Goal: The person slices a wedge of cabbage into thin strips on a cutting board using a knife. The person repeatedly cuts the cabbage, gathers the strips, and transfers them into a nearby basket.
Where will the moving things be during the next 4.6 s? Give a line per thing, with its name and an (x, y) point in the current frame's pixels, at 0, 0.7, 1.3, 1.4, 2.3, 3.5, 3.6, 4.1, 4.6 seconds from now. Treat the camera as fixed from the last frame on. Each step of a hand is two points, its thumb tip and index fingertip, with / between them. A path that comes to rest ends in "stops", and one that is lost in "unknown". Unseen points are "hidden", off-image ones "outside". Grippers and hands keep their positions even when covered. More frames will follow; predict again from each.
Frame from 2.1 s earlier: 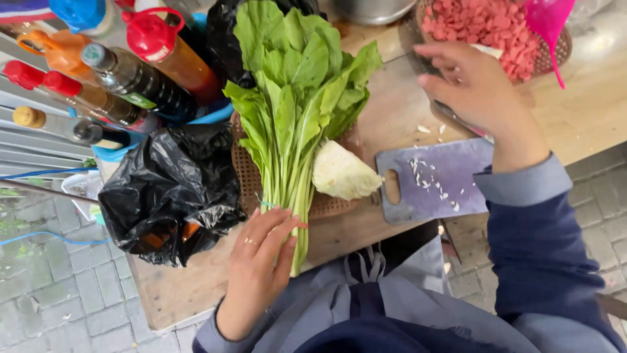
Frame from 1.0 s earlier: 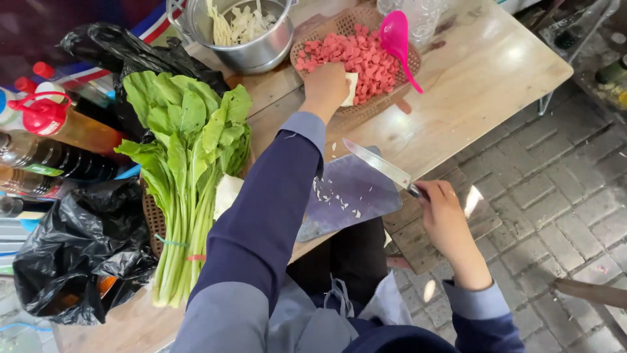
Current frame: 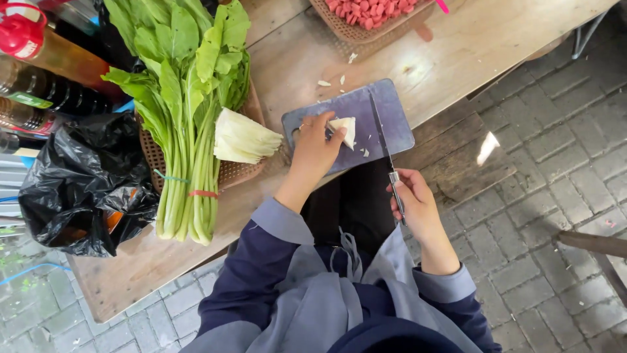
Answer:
kitchen knife with metal handle: (386, 155) (382, 155) (381, 137) (379, 132) (362, 121) (380, 100) (374, 94) (379, 96) (379, 96)
small white cabbage chunk: (343, 130) (348, 127) (348, 123) (349, 122) (348, 137) (338, 137) (334, 136) (308, 137) (298, 139)
handful of cabbage shreds: hidden hidden hidden hidden (365, 130) (365, 130) (365, 130) (353, 126) (363, 130)
left hand: (344, 130)/(334, 117) (353, 127)/(340, 127) (354, 123)/(342, 125) (353, 123)/(342, 125) (349, 139)/(338, 137) (330, 136)/(325, 123) (324, 134)/(320, 123) (290, 137)/(290, 125) (278, 143)/(278, 131)
right hand: (399, 182)/(393, 172) (405, 191)/(401, 190) (407, 160)/(409, 179) (404, 153)/(409, 173) (382, 144)/(386, 156) (397, 125)/(404, 112) (391, 118)/(396, 104) (353, 132)/(360, 103) (353, 136)/(376, 111)

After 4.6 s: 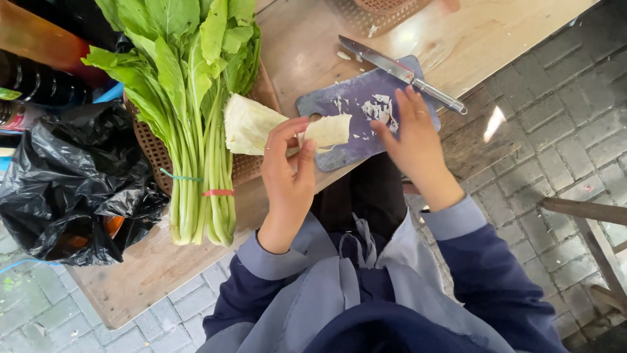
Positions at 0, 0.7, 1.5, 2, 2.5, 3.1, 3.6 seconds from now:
small white cabbage chunk: (328, 131) (326, 140) (316, 134) (322, 150) (374, 142) (298, 100) (63, 220)
handful of cabbage shreds: (380, 112) (346, 106) (380, 85) outside outside hidden hidden
left hand: (307, 139)/(307, 125) (306, 148)/(306, 134) (297, 144)/(301, 131) (303, 154)/(310, 144) (355, 152)/(351, 135) (112, 239)/(64, 242) (17, 278)/(7, 277)
right hand: (376, 121)/(400, 93) (353, 117)/(355, 114) (360, 69)/(370, 79) outside (381, 153)/(372, 117) (307, 117)/(306, 89) (89, 222)/(40, 202)

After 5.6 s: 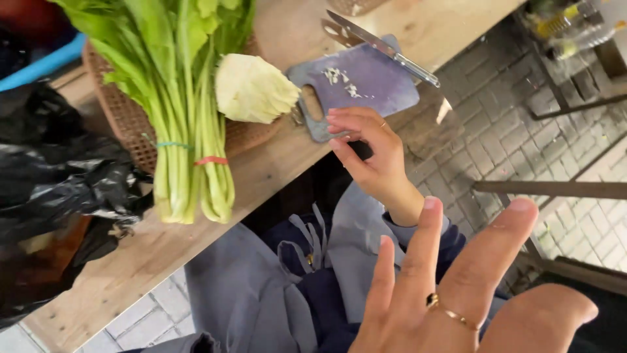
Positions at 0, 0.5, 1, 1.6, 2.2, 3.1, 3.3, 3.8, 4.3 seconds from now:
kitchen knife with metal handle: (384, 47) (384, 47) (384, 47) (384, 47) (384, 47) (384, 47) (402, 34) (412, 46) (434, 68)
large pale green cabbage wedge: (254, 88) (254, 88) (254, 88) (275, 77) (333, 65) (345, 86) (354, 91) (370, 77) (371, 63)
right hand: (331, 138)/(330, 120) (410, 118)/(412, 104) (439, 83)/(439, 70) (337, 98)/(335, 56) (317, 117)/(341, 66) (436, 71)/(447, 40) (430, 76)/(429, 55) (433, 85)/(432, 73) (443, 113)/(436, 111)

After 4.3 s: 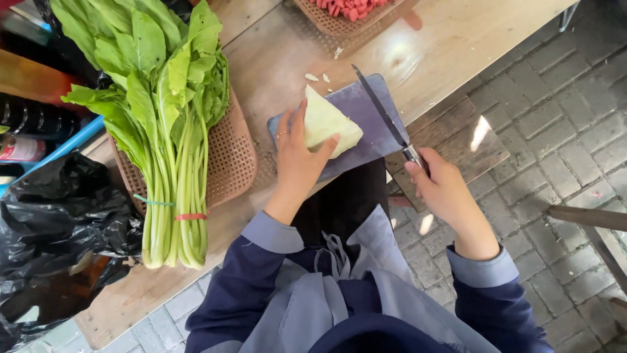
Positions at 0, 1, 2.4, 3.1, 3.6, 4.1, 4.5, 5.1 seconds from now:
kitchen knife with metal handle: (391, 125) (406, 114) (399, 140) (353, 139) (337, 141) (387, 150) (375, 140) (388, 137)
large pale green cabbage wedge: (328, 124) (314, 133) (332, 123) (329, 121) (327, 117) (337, 119) (338, 122) (341, 122)
left hand: (337, 141)/(305, 101) (302, 111)/(291, 88) (322, 139)/(338, 86) (340, 137)/(297, 101) (334, 132)/(338, 102) (344, 135)/(315, 93) (354, 134)/(309, 101) (340, 121)/(330, 94)
right hand: (410, 166)/(409, 162) (419, 166)/(412, 159) (418, 186)/(408, 179) (394, 169)/(406, 166) (394, 159)/(416, 165) (435, 185)/(449, 190) (391, 167)/(392, 180) (411, 187)/(416, 192)

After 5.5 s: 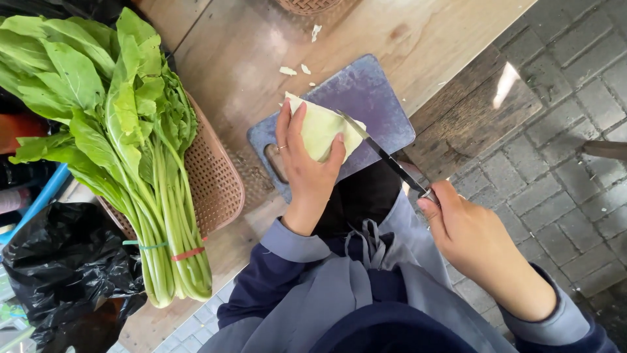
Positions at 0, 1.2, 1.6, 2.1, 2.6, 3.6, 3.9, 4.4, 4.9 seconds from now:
kitchen knife with metal handle: (387, 159) (346, 118) (355, 131) (351, 133) (344, 124) (365, 120) (374, 154) (366, 155) (358, 142)
right hand: (424, 205)/(438, 208) (373, 148)/(391, 152) (381, 170)/(401, 177) (376, 173)/(398, 184) (361, 163)/(378, 170) (395, 161)/(410, 178) (400, 195)/(414, 205) (382, 190)/(399, 191) (386, 184)/(400, 189)

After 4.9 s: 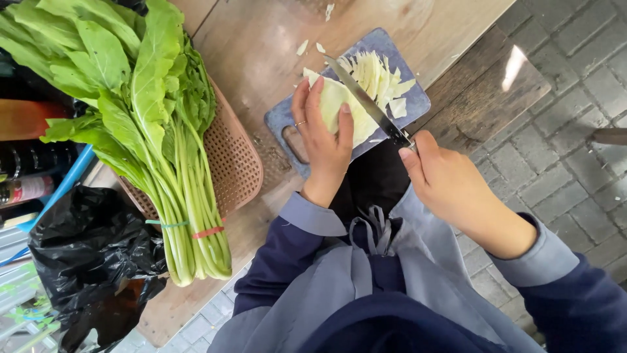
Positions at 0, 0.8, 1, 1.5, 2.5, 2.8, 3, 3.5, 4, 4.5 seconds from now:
kitchen knife with metal handle: (376, 114) (371, 120) (370, 121) (349, 100) (364, 107) (367, 119) (364, 123) (366, 122) (347, 112) (343, 108)
large pale green cabbage wedge: (339, 108) (331, 105) (334, 105) (334, 105) (335, 111) (328, 107) (329, 107) (327, 108) stops
left hand: (344, 106)/(321, 80) (341, 107)/(318, 81) (342, 107)/(319, 82) (343, 108)/(319, 83) (337, 109)/(318, 83) (336, 107)/(313, 82) (334, 108)/(311, 82) (335, 107)/(310, 86) stops
right hand: (406, 152)/(419, 160) (393, 153)/(412, 164) (386, 152)/(402, 164) (371, 134)/(389, 133) (393, 139)/(407, 151) (400, 165)/(422, 175) (387, 162)/(411, 172) (389, 153)/(417, 170) (364, 144)/(383, 151) (355, 141)/(374, 144)

